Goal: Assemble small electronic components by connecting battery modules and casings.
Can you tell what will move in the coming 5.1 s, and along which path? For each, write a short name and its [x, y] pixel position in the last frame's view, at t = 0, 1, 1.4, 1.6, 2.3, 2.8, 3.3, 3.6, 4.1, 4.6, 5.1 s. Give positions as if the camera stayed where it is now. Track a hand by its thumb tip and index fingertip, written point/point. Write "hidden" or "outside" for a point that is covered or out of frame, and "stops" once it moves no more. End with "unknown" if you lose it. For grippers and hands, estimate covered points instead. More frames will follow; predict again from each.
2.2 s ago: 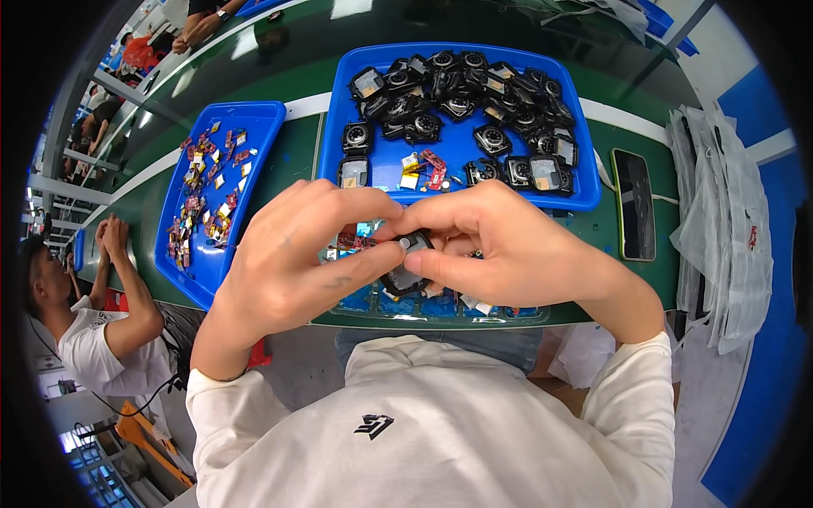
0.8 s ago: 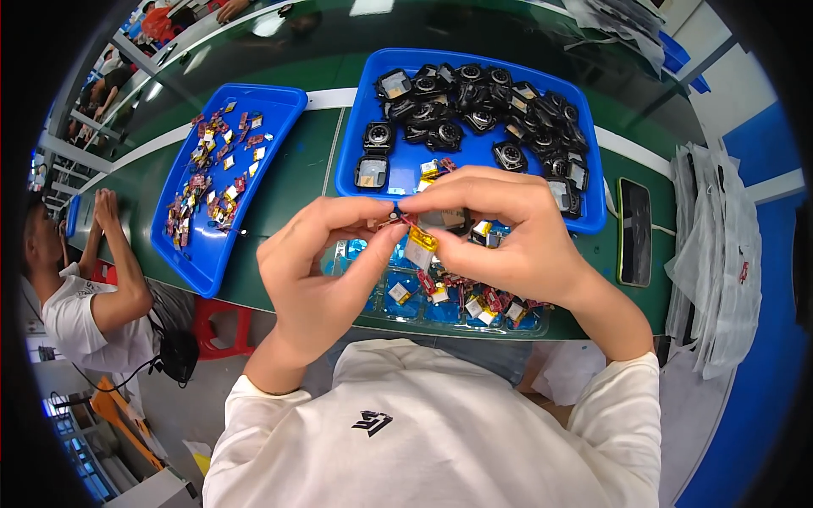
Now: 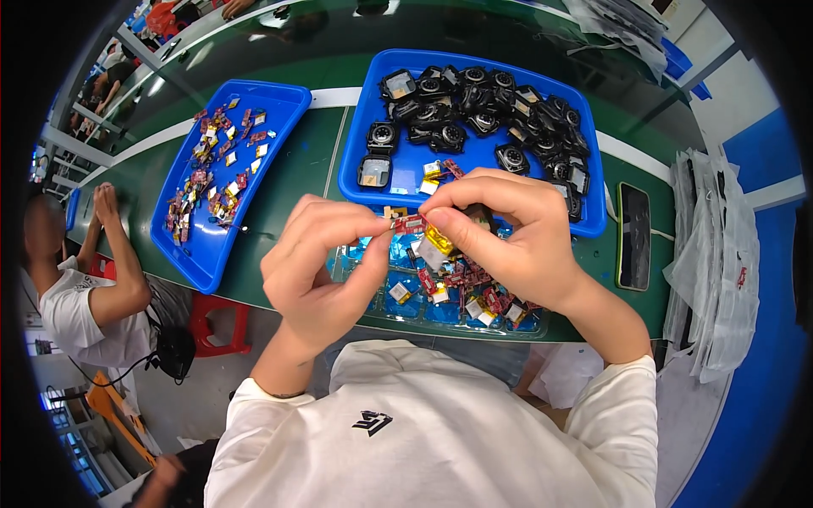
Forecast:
black plastic casing: [473, 218] [442, 215] [437, 209] [440, 165] [260, 70] stops
red circuit board with battery: [409, 225] [422, 228] [421, 219] [429, 159] [373, 96] [340, 62] stops
black plastic casing: [512, 159] [512, 159] [512, 159] [512, 159] [512, 159] [512, 159] [512, 159] [512, 159] [511, 154] [486, 150] [476, 178]
red circuit board with battery: hidden hidden hidden hidden hidden [432, 278] [425, 268] [426, 271] [412, 275] [396, 255] [431, 214]
left hand: [384, 234]/[379, 220] [409, 239]/[407, 234] [419, 214]/[410, 204] [411, 150]/[408, 146] [349, 44]/[333, 50] [429, 290]/[421, 277] [397, 277]/[392, 263] [426, 289]/[414, 269] [415, 282]/[414, 267] [419, 259]/[413, 247] [434, 223]/[428, 215]
right hand: [439, 215]/[432, 208] [448, 218]/[439, 199] [443, 214]/[440, 191] [460, 183]/[459, 157] [448, 224]/[453, 218] [454, 241]/[450, 231] [435, 280]/[434, 268] [445, 276]/[440, 263] [515, 165]/[516, 142] [494, 150]/[495, 137] [473, 175]/[458, 151]

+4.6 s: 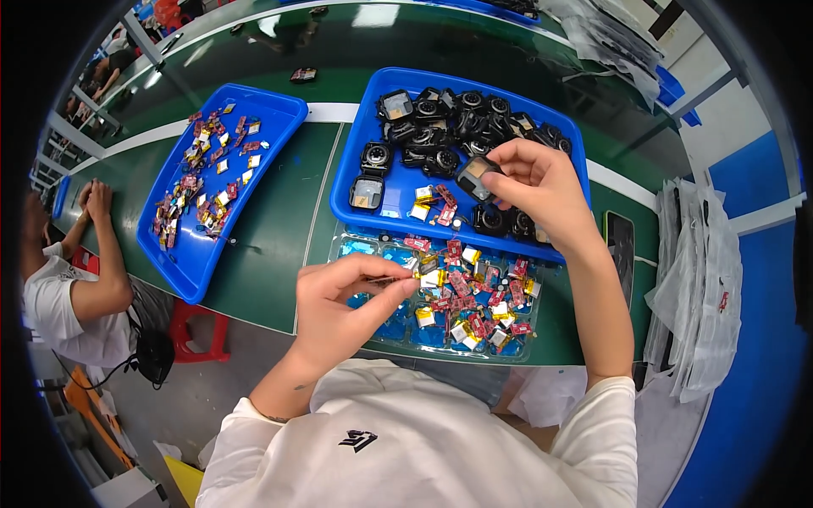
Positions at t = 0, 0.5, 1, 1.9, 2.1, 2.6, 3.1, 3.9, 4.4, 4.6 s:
black plastic casing: [479, 178] [469, 208] [452, 223] [453, 231] [455, 219] [455, 222] [447, 203] [379, 73] stops
red circuit board with battery: [385, 279] [423, 241] [415, 231] [430, 244] [431, 232] [433, 230] [431, 203] [398, 124] [379, 81] [379, 81]
left hand: [408, 285]/[402, 272] [425, 250]/[420, 242] [430, 232]/[432, 230] [438, 252]/[431, 237] [428, 253]/[419, 240] [425, 246]/[428, 236] [420, 203]/[411, 191] [363, 59]/[348, 66] [429, 320]/[432, 294] [433, 315]/[434, 292]
right hand: [486, 178]/[487, 165] [465, 204]/[452, 179] [452, 224]/[441, 191] [465, 217]/[460, 202] [462, 211]/[462, 190] [456, 226]/[467, 210] [459, 217]/[466, 179] [469, 211]/[469, 198] [466, 232]/[449, 223] [465, 259]/[453, 247]

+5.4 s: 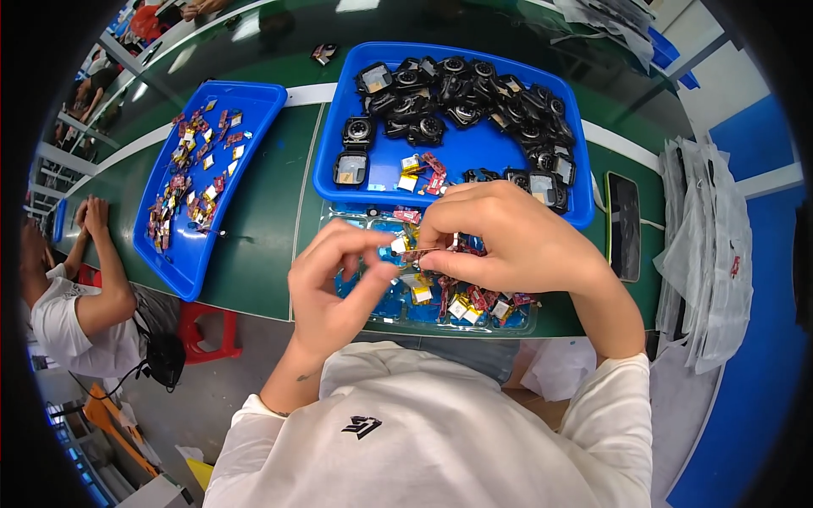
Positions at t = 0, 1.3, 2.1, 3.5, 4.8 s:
black plastic casing: [426, 130] [426, 130] [426, 130] [408, 176] [419, 175]
red circuit board with battery: [414, 255] [412, 234] [368, 252] [364, 201] [390, 188]
left hand: [401, 266]/[391, 243] [399, 247]/[394, 238] [382, 250]/[387, 256] [397, 182]/[393, 178] [392, 203]/[386, 185]
right hand: [438, 261]/[440, 250] [432, 235]/[437, 232] [430, 232]/[432, 230] [412, 181]/[405, 149] [421, 170]/[429, 155]

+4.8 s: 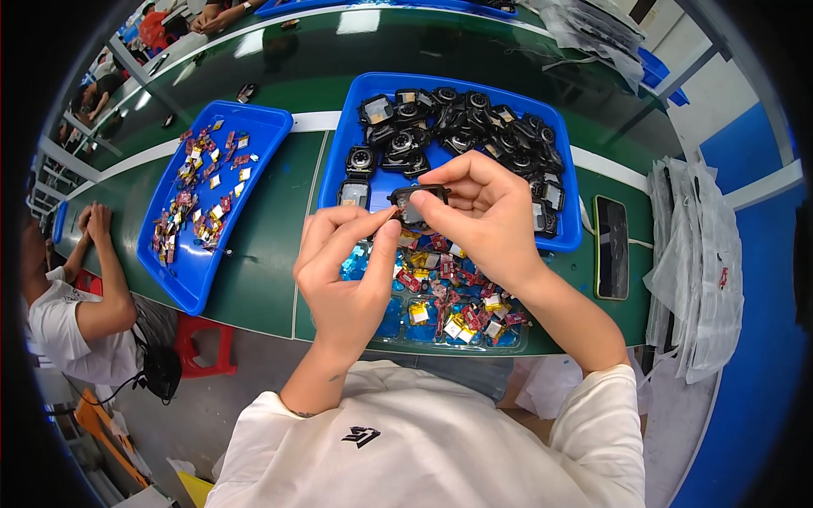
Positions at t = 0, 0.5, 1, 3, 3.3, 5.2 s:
black plastic casing: [418, 204] [413, 216] [419, 217] [337, 76] stops
red circuit board with battery: [391, 216] [395, 219] [401, 217] [331, 78] stops
red circuit board with battery: hidden hidden hidden [442, 278] [432, 247] [442, 110]
left hand: [393, 229]/[388, 213] [390, 225]/[387, 216] [401, 225]/[395, 218] [444, 280]/[444, 266] [454, 258]/[452, 250] [482, 128]/[480, 121]
right hand: [420, 199]/[427, 185] [410, 221]/[417, 205] [416, 223]/[426, 208] unknown

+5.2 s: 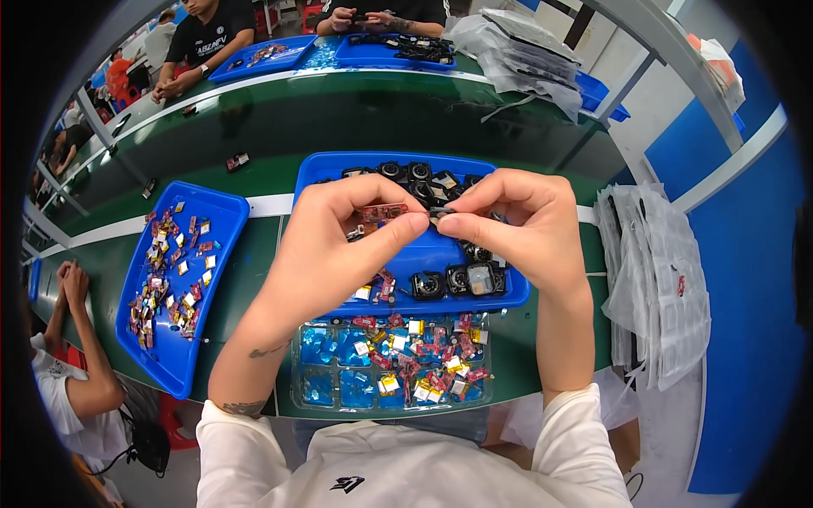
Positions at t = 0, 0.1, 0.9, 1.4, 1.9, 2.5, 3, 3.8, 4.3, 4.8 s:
black plastic casing: [427, 284] [427, 284] [427, 284] [427, 284] [420, 277] [410, 215] [410, 209] [399, 227] [398, 227] [403, 223]
red circuit board with battery: [382, 212] [376, 219] [365, 200] [368, 205] [360, 200] [344, 190] [354, 204] [355, 206] [355, 207] [367, 204]
left hand: [420, 226]/[418, 217] [421, 223]/[418, 220] [406, 202]/[404, 204] [409, 211]/[405, 210] [406, 203]/[401, 207] [391, 189]/[386, 192] [387, 206]/[381, 207] [380, 209]/[372, 210] [381, 214]/[373, 215] [393, 205]/[385, 205]
right hand: [450, 215]/[453, 208] [452, 215]/[451, 215] [447, 213]/[458, 204] [438, 285]/[419, 264] [429, 284]/[428, 260] [396, 233]/[406, 226] [402, 217]/[389, 181] [411, 230]/[377, 183] [409, 231]/[380, 192] [410, 202]/[387, 179]

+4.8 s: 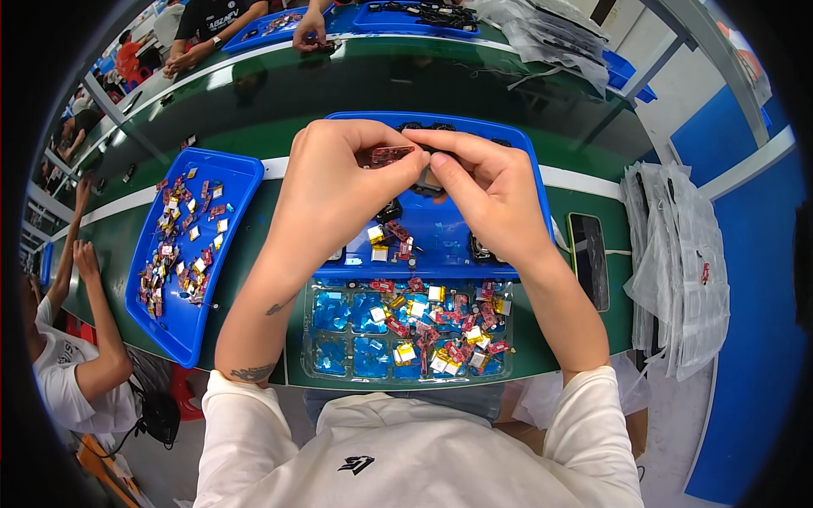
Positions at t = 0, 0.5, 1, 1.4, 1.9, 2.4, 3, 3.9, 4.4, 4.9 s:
black plastic casing: [429, 174] [444, 154] [449, 140] [436, 140] [327, 109] [313, 109] [265, 114] stops
red circuit board with battery: [390, 155] [426, 149] [435, 131] [424, 132] hidden hidden [256, 117] stops
red circuit board with battery: [398, 230] [398, 230] [398, 230] [398, 230] [398, 230] [399, 214] [441, 172] [387, 161] [379, 144] [364, 138]
left hand: [418, 159]/[409, 160] [417, 156]/[409, 155] [425, 140]/[417, 133] [413, 131]/[407, 131] [319, 106]/[306, 118] [390, 131]/[383, 135] [413, 178]/[403, 168] [428, 181]/[417, 176] [415, 156]/[406, 159] [404, 137]/[398, 146]
right hand: [437, 157]/[411, 132] [450, 142]/[433, 124] [453, 140]/[439, 109] [451, 140]/[452, 96] [416, 227]/[427, 219] [410, 223]/[415, 214] [442, 187]/[448, 174] [461, 154]/[452, 166] [438, 207]/[433, 206] [409, 216]/[388, 194]

